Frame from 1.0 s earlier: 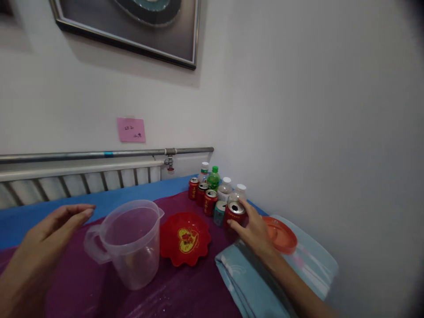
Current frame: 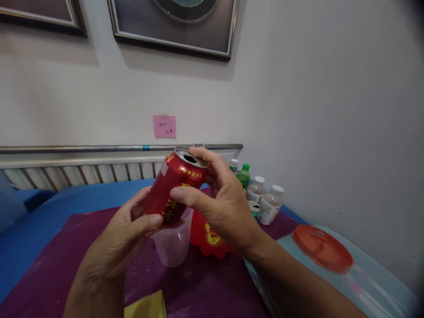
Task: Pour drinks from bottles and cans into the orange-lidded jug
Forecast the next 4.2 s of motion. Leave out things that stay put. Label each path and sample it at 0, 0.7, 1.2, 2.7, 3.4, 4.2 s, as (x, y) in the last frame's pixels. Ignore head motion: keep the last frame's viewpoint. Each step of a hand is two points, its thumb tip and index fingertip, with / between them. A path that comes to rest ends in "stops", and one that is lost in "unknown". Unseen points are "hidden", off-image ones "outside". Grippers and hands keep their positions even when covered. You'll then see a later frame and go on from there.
red drink can: (176, 186) (148, 189) (157, 200) (167, 195) (167, 194) (159, 190)
left hand: (165, 214)/(167, 187) (134, 195)/(129, 179) (152, 193)/(139, 179) (168, 193)/(151, 176) (167, 193)/(150, 175) (146, 184)/(124, 172)
right hand: (171, 188)/(186, 150) (211, 191)/(209, 182) (207, 198)/(205, 188) (195, 219)/(189, 207) stops

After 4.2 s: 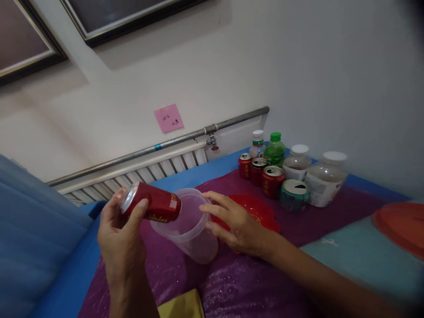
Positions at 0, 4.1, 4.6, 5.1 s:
red drink can: (152, 203) (138, 212) stops
teal drink can: (295, 195) (293, 199) (289, 249) outside
right hand: (209, 222)/(200, 209) (286, 201)/(288, 194) (281, 244)/(267, 223) (160, 291)/(156, 262)

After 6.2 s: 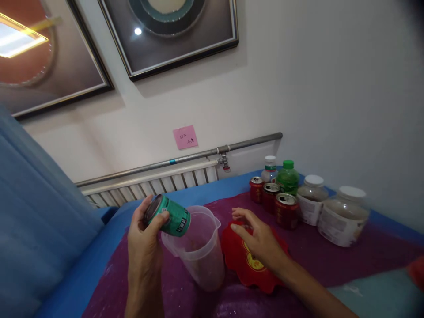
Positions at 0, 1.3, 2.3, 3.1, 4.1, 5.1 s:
teal drink can: (168, 216) (173, 217) (175, 215) (178, 213) (180, 215) hidden
left hand: (164, 208)/(151, 196) (169, 211)/(154, 198) (169, 211)/(156, 197) (172, 210)/(156, 198) (173, 211)/(158, 197) unknown
right hand: (235, 222)/(231, 215) (235, 230)/(228, 224) stops

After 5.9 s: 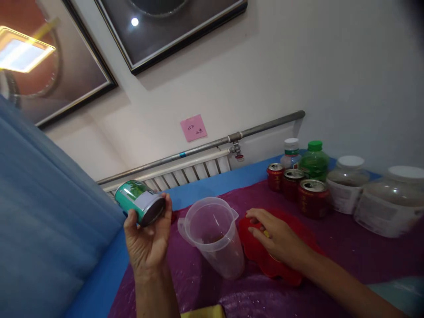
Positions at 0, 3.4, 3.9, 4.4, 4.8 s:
teal drink can: (140, 202) (133, 263) hidden hidden hidden
red drink can: (313, 199) (206, 315) (194, 252) (189, 224) (187, 210)
right hand: (254, 226)/(244, 220) (216, 294)/(203, 235) (269, 205)/(264, 190) (282, 209)/(277, 199) (276, 212)/(272, 203)

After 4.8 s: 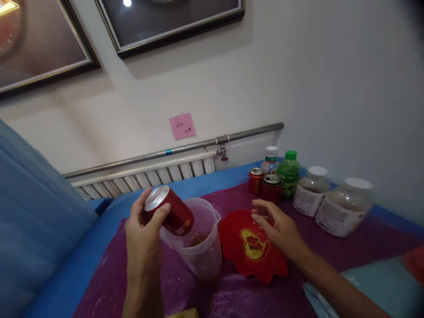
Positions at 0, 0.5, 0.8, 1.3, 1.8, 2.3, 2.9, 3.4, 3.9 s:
left hand: (166, 200)/(149, 188) (163, 202)/(146, 188) (162, 203)/(144, 188) (162, 203)/(144, 187) (165, 203)/(144, 185) (165, 204)/(147, 187) (159, 202)/(143, 189) (162, 201)/(148, 189) (159, 206)/(144, 192)

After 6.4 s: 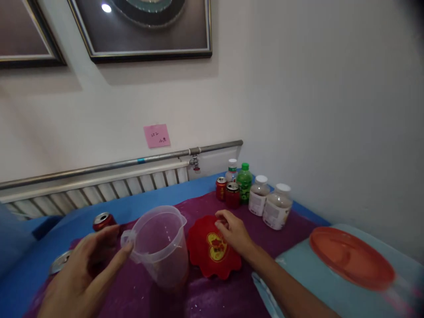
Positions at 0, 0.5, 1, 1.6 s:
red can with dark top band: (233, 195) (233, 195) (228, 196) (162, 241)
right hand: (218, 221)/(213, 218) (229, 196)/(228, 185) (227, 195)/(226, 191) (176, 227)/(162, 203)

